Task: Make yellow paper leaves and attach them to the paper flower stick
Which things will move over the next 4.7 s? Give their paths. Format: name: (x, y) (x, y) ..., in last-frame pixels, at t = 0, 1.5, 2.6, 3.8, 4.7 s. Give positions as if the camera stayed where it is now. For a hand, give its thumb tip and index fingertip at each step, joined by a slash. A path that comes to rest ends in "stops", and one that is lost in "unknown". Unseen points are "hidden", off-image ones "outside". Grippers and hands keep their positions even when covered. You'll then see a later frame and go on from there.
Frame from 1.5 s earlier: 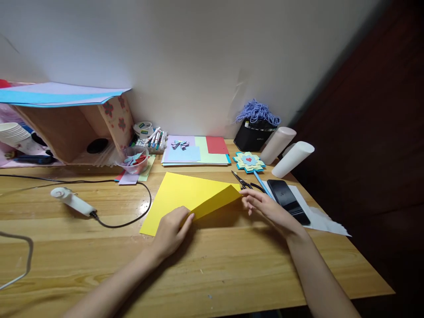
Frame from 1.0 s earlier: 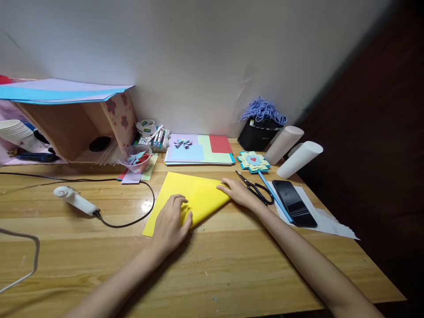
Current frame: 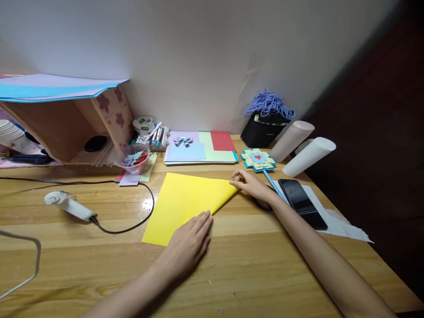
yellow paper sheet: (184, 201) (186, 201) (190, 209) (187, 213) (186, 217)
left hand: (207, 238)/(214, 220) (205, 232)/(212, 215) (223, 197)/(220, 180) (206, 166)/(196, 176) (208, 166)/(201, 176)
right hand: (231, 181)/(232, 179) (235, 180)/(229, 177) (237, 193)/(233, 183) (224, 144)/(219, 145) (227, 140)/(223, 141)

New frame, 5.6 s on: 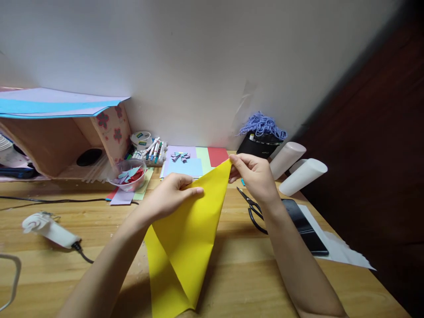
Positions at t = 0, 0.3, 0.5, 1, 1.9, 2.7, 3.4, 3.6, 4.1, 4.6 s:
yellow paper sheet: (185, 238) (187, 237) (185, 234) (186, 244) (189, 240) (185, 209) (218, 228) (223, 217) (234, 210) (228, 197)
left hand: (204, 190)/(191, 198) (202, 184)/(187, 194) (198, 180)/(184, 190) (199, 181)/(193, 183) (178, 157)/(180, 163) (130, 147)/(129, 146) (217, 197)/(214, 199) (206, 190)/(202, 196) (156, 180)/(152, 188) (161, 182)/(149, 184)
right hand: (229, 159)/(222, 167) (214, 176)/(207, 177) (209, 178)/(207, 184) (197, 194)/(200, 202) (193, 198)/(200, 209) (226, 190)/(230, 200) (231, 194)/(228, 201) (249, 184)/(248, 191) (276, 174)/(272, 180) (260, 169)/(257, 174)

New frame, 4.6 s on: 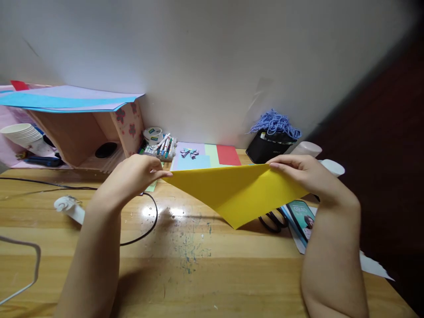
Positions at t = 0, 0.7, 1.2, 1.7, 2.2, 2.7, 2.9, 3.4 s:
yellow paper sheet: (237, 191) (210, 214) (208, 214) (208, 209) (246, 222) (260, 207) (262, 213) (227, 194)
left hand: (173, 174)/(162, 175) (216, 177)/(212, 183) (209, 176)/(205, 183) (205, 172)/(203, 180) (192, 171)/(185, 180) (161, 160)/(153, 168) (161, 154)/(158, 161) (208, 180)/(200, 187)
right hand: (271, 165)/(267, 171) (234, 175)/(226, 175) (242, 169)/(241, 173) (237, 167)/(233, 169) (258, 163)/(254, 169) (276, 162)/(271, 164) (273, 167)/(268, 168) (269, 174)/(266, 172)

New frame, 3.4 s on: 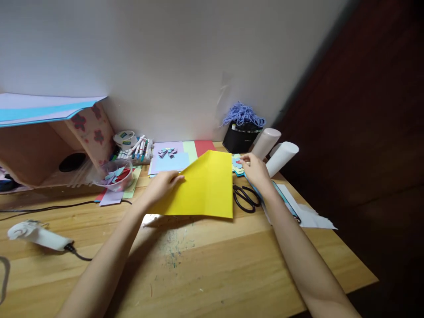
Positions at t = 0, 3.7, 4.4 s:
yellow paper sheet: (202, 188) hidden (182, 158)
black scissors: (244, 196) (220, 202) (222, 207)
right hand: (239, 163)/(237, 162) (223, 209)/(226, 202) (216, 214)/(217, 207)

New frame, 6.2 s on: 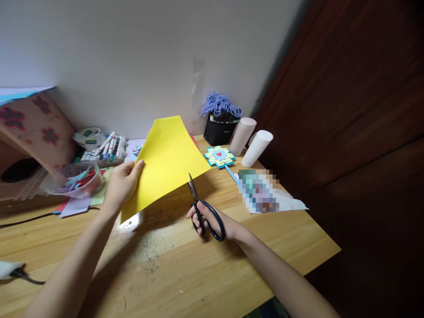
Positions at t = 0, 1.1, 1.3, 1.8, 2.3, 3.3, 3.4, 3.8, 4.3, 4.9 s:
yellow paper sheet: (164, 163) (167, 169) (167, 169) (166, 167) (165, 167) (172, 173) (172, 172) (172, 175) (176, 176) (178, 178)
left hand: (143, 164)/(139, 177) (146, 166)/(137, 179) (147, 166)/(137, 179) (145, 165)/(137, 178) (144, 165)/(137, 177) (151, 167)/(142, 180) (151, 168)/(142, 180) (153, 169)/(146, 181) (157, 170)/(149, 182) (161, 172)/(153, 184)
right hand: (198, 199)/(189, 218) (200, 202)/(193, 221) (199, 202)/(194, 221) (196, 205)/(194, 219) (191, 206)/(195, 218) (196, 205)/(193, 220) (193, 206)/(193, 220) (197, 205)/(192, 220) (192, 205)/(193, 218) (197, 203)/(193, 217)

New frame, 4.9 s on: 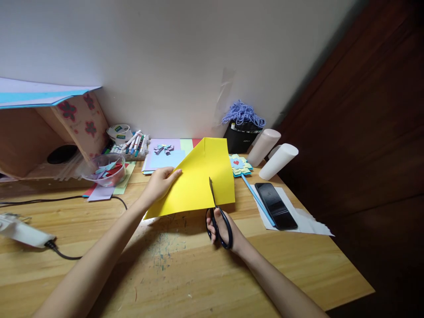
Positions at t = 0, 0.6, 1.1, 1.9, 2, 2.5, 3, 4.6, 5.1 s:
yellow paper sheet: (198, 179) (198, 180) (198, 181) (201, 186) (201, 186) (203, 189) (201, 191) (192, 212) (193, 214)
left hand: (183, 172)/(173, 181) (184, 172)/(175, 182) (184, 173)/(175, 183) (189, 176)/(184, 186) (189, 176)/(184, 186) (191, 180)/(186, 189) (190, 180)/(187, 189) (194, 183)/(191, 194) (196, 184)/(192, 196)
right hand: (217, 208)/(208, 220) (209, 207)/(208, 218) (219, 206)/(208, 220) (218, 205)/(212, 219) (216, 205)/(212, 218) (222, 204)/(206, 216) (216, 204)/(209, 213) (214, 208)/(197, 221) (212, 208)/(197, 210)

